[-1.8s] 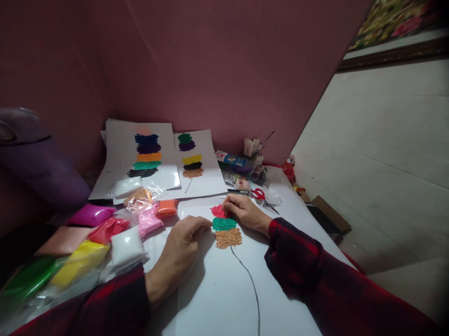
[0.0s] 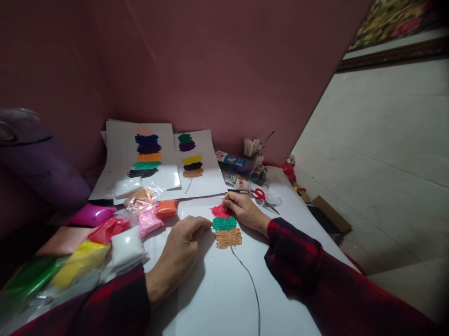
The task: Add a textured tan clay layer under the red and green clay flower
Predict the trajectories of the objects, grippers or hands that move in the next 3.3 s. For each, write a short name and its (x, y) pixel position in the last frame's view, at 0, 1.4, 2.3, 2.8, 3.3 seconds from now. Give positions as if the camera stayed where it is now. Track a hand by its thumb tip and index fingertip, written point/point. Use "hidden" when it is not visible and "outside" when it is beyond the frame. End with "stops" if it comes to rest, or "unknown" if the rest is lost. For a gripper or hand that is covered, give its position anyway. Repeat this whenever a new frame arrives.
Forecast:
wooden toothpick: (224, 206) (224, 206) (246, 195) (239, 206) hidden
left hand: (202, 228)/(212, 231) (202, 227)/(211, 230) (216, 230)/(210, 241) (204, 220)/(205, 209) (234, 261)/(231, 249)
right hand: (223, 201)/(225, 209) (223, 199)/(225, 206) (264, 184)/(255, 195) (255, 209)/(244, 209) (226, 267)/(217, 269)

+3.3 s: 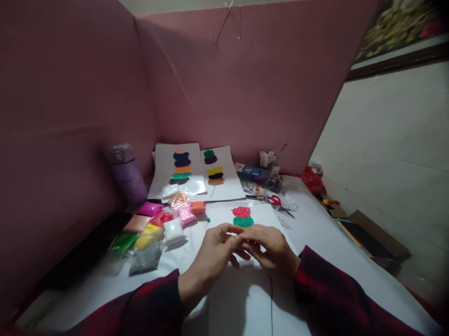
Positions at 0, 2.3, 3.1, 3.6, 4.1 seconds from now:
black smartphone: (88, 248) (88, 248) (100, 260) stops
left hand: (249, 237)/(247, 234) (86, 271)/(80, 261) (126, 247)/(130, 226) (122, 252)/(129, 224) (116, 257)/(118, 223)
right hand: (244, 245)/(237, 244) (247, 237)/(243, 237) stops

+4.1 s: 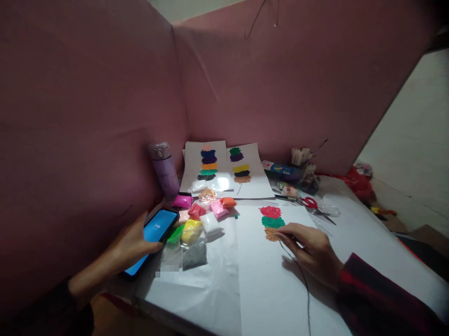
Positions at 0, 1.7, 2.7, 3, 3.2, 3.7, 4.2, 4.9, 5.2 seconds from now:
wooden toothpick: (275, 232) (274, 232) (275, 232) (275, 232) (276, 233) (277, 228) (283, 214) (275, 227) (282, 228)
black smartphone: (151, 240) (137, 236) (141, 236) (139, 236) (142, 235) (144, 231) stops
left hand: (159, 238)/(159, 210) (149, 232)/(150, 208) (160, 231)/(164, 213) (154, 230)/(155, 211) (154, 229)/(153, 207) (217, 230)/(228, 216) (227, 212)/(234, 208) (269, 222)/(268, 225) (285, 241)/(290, 235)
right hand: (281, 236)/(276, 235) (280, 236)/(277, 236) (281, 236)/(276, 236) (280, 235)/(275, 236) (280, 235)/(276, 236) (284, 229)/(281, 230) (295, 209)/(287, 218) (283, 223)/(280, 237) (282, 229)/(285, 245)

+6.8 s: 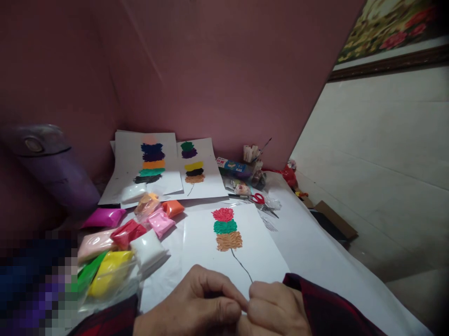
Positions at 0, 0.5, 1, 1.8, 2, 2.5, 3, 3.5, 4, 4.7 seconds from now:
left hand: (239, 309)/(241, 308) (241, 314)/(237, 319) (235, 314)/(229, 306) (233, 288)/(234, 286) (232, 273)/(222, 287) (232, 269)/(229, 261) (233, 269)/(222, 281) (234, 272)/(221, 275) (227, 259)/(223, 266) (228, 264)/(222, 264)
right hand: (230, 329)/outside outside unknown

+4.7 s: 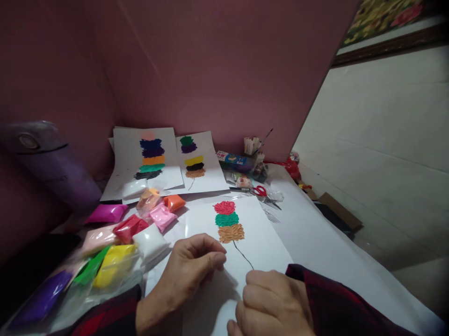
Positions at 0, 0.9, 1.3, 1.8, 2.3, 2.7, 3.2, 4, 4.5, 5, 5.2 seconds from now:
left hand: (229, 256)/(223, 255) (234, 267)/(224, 258) (231, 253)/(231, 253) (229, 248)/(226, 254) (233, 264)/(220, 264) (231, 262)/(229, 255) (230, 253)/(231, 251) (231, 262)/(225, 254) (222, 240)/(223, 256) (228, 253)/(221, 260) (223, 240)/(219, 265)
right hand: (227, 310)/outside (225, 308)/outside (230, 307)/(255, 335) (228, 313)/(255, 335) (226, 319)/(255, 335) (221, 328)/(256, 335) (224, 321)/(256, 333) outside/(247, 329) (223, 331)/(241, 327) outside/(241, 329) (222, 334)/(245, 332)

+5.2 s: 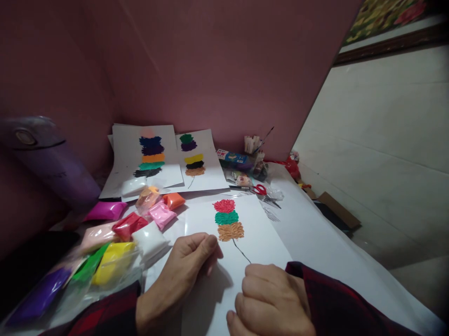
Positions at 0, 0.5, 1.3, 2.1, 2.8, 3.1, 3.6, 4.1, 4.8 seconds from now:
wooden toothpick: hidden hidden hidden (225, 251) (221, 230) (221, 229) (222, 230) (236, 256) (242, 279)
white plastic sculpting tool: hidden hidden hidden hidden (269, 206) (268, 205) (273, 198) (258, 205) (261, 222)
left hand: (223, 238)/(218, 262) (227, 247)/(221, 258) (221, 238)/(218, 264) (228, 257)/(223, 267) (220, 243)/(219, 248) (218, 242)/(217, 247) (219, 242)/(217, 247) (221, 259)/(223, 269) (224, 275)/(230, 285)
right hand: (222, 331)/(244, 329) (220, 332)/(246, 330) (262, 225)/(245, 223) (231, 251)/(231, 259) (270, 206)/(265, 206) (275, 204)/(269, 208) (272, 193)/(273, 199) (255, 210)/(250, 212) (243, 232)/(239, 233)

